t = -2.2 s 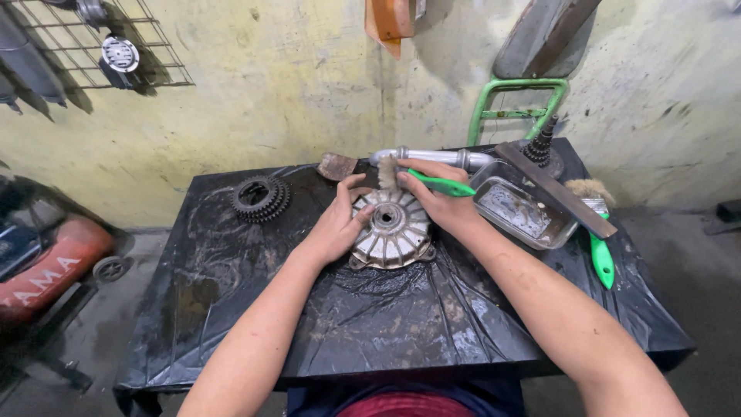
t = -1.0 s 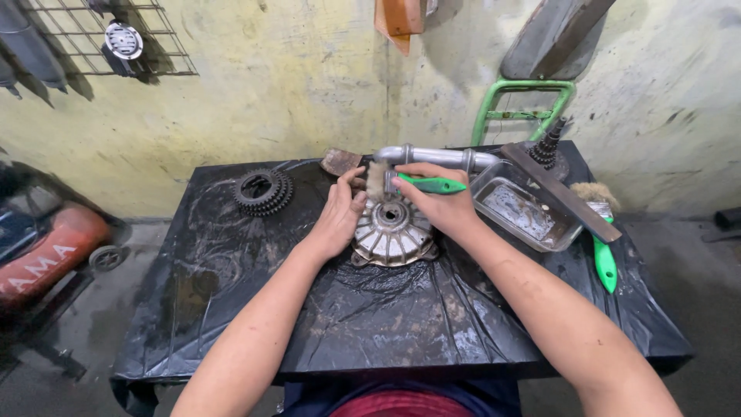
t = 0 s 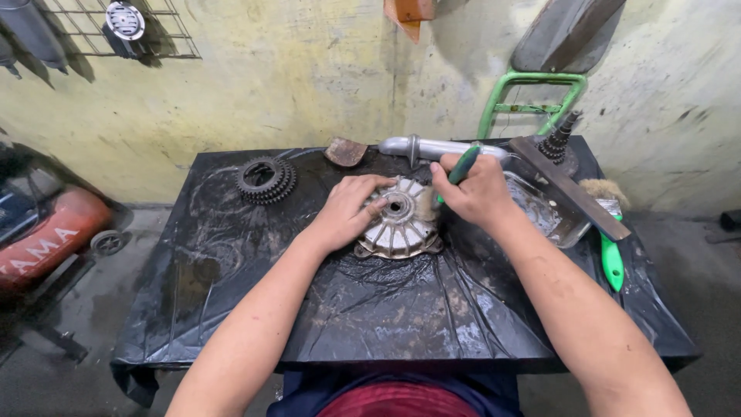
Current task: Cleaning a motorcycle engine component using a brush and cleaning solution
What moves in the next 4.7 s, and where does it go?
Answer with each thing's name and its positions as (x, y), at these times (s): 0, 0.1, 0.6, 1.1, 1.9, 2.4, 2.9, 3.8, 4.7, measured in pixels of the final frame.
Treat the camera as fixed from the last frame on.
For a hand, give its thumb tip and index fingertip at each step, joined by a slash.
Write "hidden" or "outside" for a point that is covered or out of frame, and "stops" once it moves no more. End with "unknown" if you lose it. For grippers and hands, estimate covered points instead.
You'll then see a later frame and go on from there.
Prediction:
green-handled paintbrush: (448, 185) (450, 186) (450, 184) (450, 182) (454, 183) (453, 169) (434, 176) (426, 192) (440, 181)
left hand: (388, 200)/(395, 181) (388, 200)/(395, 181) (386, 198)/(394, 182) (385, 196)/(395, 181) (384, 196)/(394, 182) (383, 195)/(393, 183) (378, 193)/(386, 176) (368, 185)/(380, 161) (370, 189)/(381, 161)
right hand: (434, 164)/(450, 187) (434, 168)/(459, 190) (433, 165)/(450, 192) (430, 162)/(434, 186) (440, 161)/(454, 187) (444, 147)/(444, 167) (415, 163)/(411, 160) (404, 184)/(401, 186) (426, 161)/(420, 179)

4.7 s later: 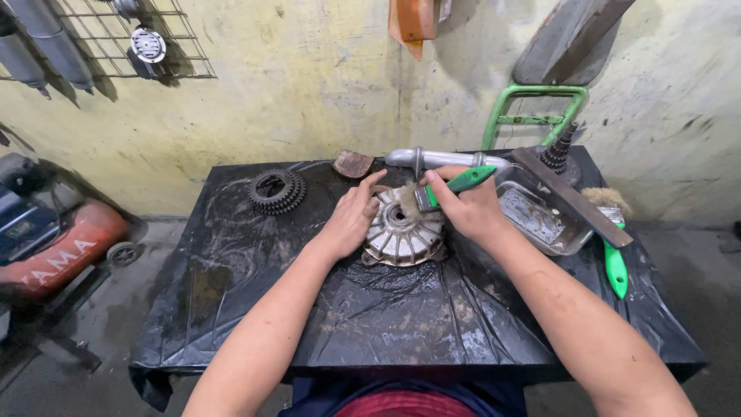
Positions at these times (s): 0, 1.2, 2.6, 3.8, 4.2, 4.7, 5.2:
green-handled paintbrush: (443, 190) (428, 193) (464, 175) (447, 171) (457, 170) (458, 174) (463, 172)
left hand: (376, 198)/(387, 171) (372, 195)/(386, 172) (378, 198)/(386, 172) (406, 244)/(385, 178) (409, 258)/(395, 183) (405, 272)/(403, 194) (404, 269)/(404, 198)
right hand: (430, 170)/(424, 188) (412, 185)/(410, 185) (451, 157)/(454, 169) (434, 160)/(431, 161) (442, 155)/(441, 163) (448, 155)/(447, 173) (455, 151)/(459, 172)

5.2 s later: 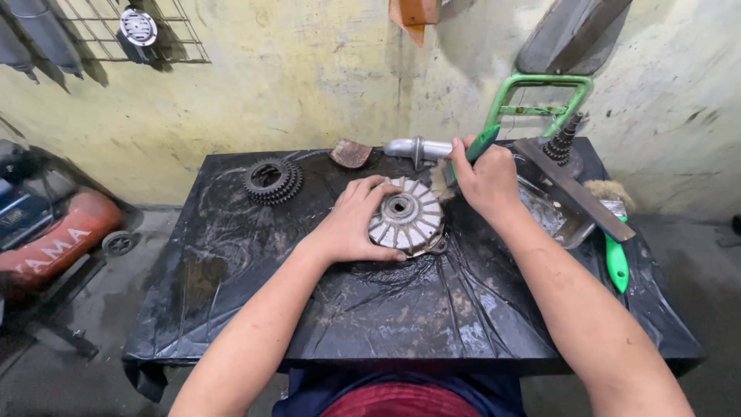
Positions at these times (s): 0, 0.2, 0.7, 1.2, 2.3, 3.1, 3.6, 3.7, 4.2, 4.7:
green-handled paintbrush: (464, 162) (460, 165) (458, 169) (462, 168) (464, 164) (458, 165) (463, 163) (465, 163) (456, 166) (426, 170)
left hand: (402, 261)/(403, 188) (401, 258)/(399, 188) (403, 247)/(401, 187) (402, 241)/(401, 187) (403, 254)/(401, 187) (403, 254)/(401, 186) (402, 252)/(396, 175) (401, 244)/(394, 173) (370, 200)/(387, 177) (371, 203)/(369, 155)
right hand: (456, 141)/(460, 162) (449, 144)/(442, 163) (449, 146)/(446, 164) (455, 146)/(453, 167) (456, 143)/(447, 161) (447, 146)/(442, 163) (453, 142)/(452, 161) (458, 141)/(452, 157) (444, 149)/(443, 164) (410, 161)/(407, 155)

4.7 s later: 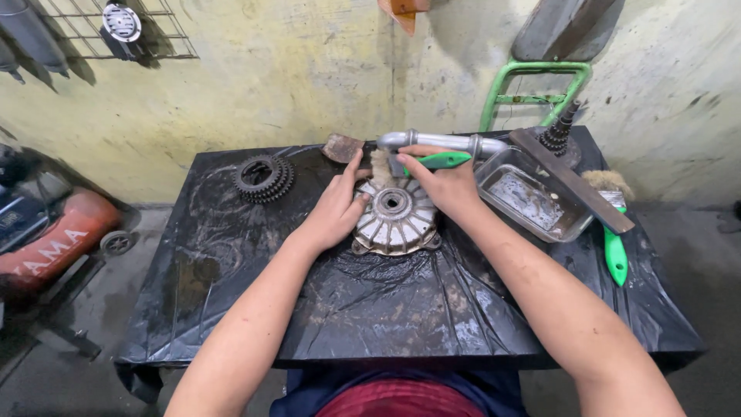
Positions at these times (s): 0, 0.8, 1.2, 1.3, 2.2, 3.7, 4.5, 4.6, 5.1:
green-handled paintbrush: (419, 163) (418, 164) (419, 160) (417, 161) (419, 158) (458, 165) (455, 169) (452, 171) (446, 180)
left hand: (365, 199)/(362, 149) (369, 200)/(362, 151) (368, 199)/(360, 149) (368, 199)/(360, 148) (368, 199)/(361, 147) (393, 248)/(380, 159) (397, 258)/(387, 166) (400, 254)/(386, 164) (404, 259)/(390, 181)
right hand: (403, 154)/(400, 149) (404, 152)/(399, 152) (404, 150)/(400, 150) (401, 151)/(398, 148) (403, 149)/(400, 146) (439, 147)/(444, 169) (437, 149)/(455, 179) (431, 152)/(451, 180) (425, 159)/(454, 188)

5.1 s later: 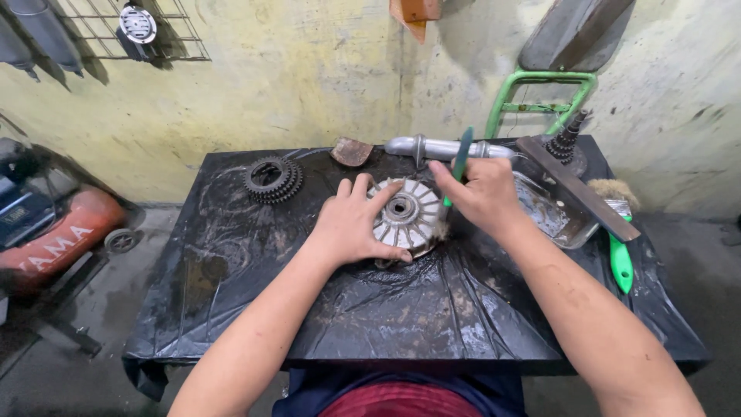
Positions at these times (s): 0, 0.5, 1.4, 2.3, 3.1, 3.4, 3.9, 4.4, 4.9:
green-handled paintbrush: (454, 185) (446, 191) (454, 179) (440, 186) (455, 178) (448, 189) (461, 169) (437, 187) (500, 157)
left hand: (410, 262)/(398, 185) (409, 266)/(404, 184) (400, 287)/(415, 206) (402, 290)/(400, 177) (406, 291)/(414, 187) (398, 224)/(397, 174) (383, 197)/(367, 198) (391, 208)/(373, 201) (396, 211)/(386, 190)
right hand: (435, 164)/(462, 194) (430, 167)/(456, 203) (446, 153)/(440, 180) (414, 176)/(412, 181) (443, 154)/(449, 178) (431, 167)/(440, 193) (445, 155)/(447, 165) (427, 172)/(427, 182) (498, 136)/(470, 150)

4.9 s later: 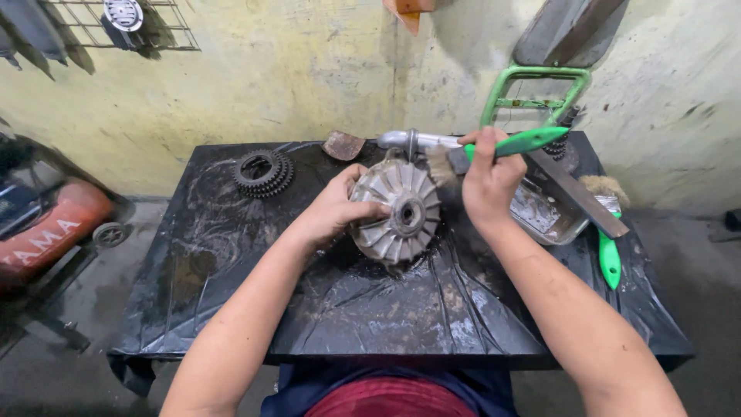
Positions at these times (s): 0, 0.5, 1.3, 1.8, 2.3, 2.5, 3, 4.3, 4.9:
green-handled paintbrush: (492, 151) (473, 157) (455, 170) (455, 163) (461, 162) (455, 167) (454, 164) (445, 169) (446, 177)
left hand: (387, 206)/(378, 185) (370, 232)/(373, 206) (374, 258)/(379, 234) (385, 216)/(374, 194) (357, 187)/(367, 174) stops
right hand: (490, 129)/(462, 144) (453, 133)/(442, 144) (438, 160)/(442, 166) (439, 151)/(442, 156) (439, 150)/(443, 154) (436, 155)/(435, 161) (439, 148)/(439, 158) (428, 153)/(429, 161) (429, 160)/(429, 171)

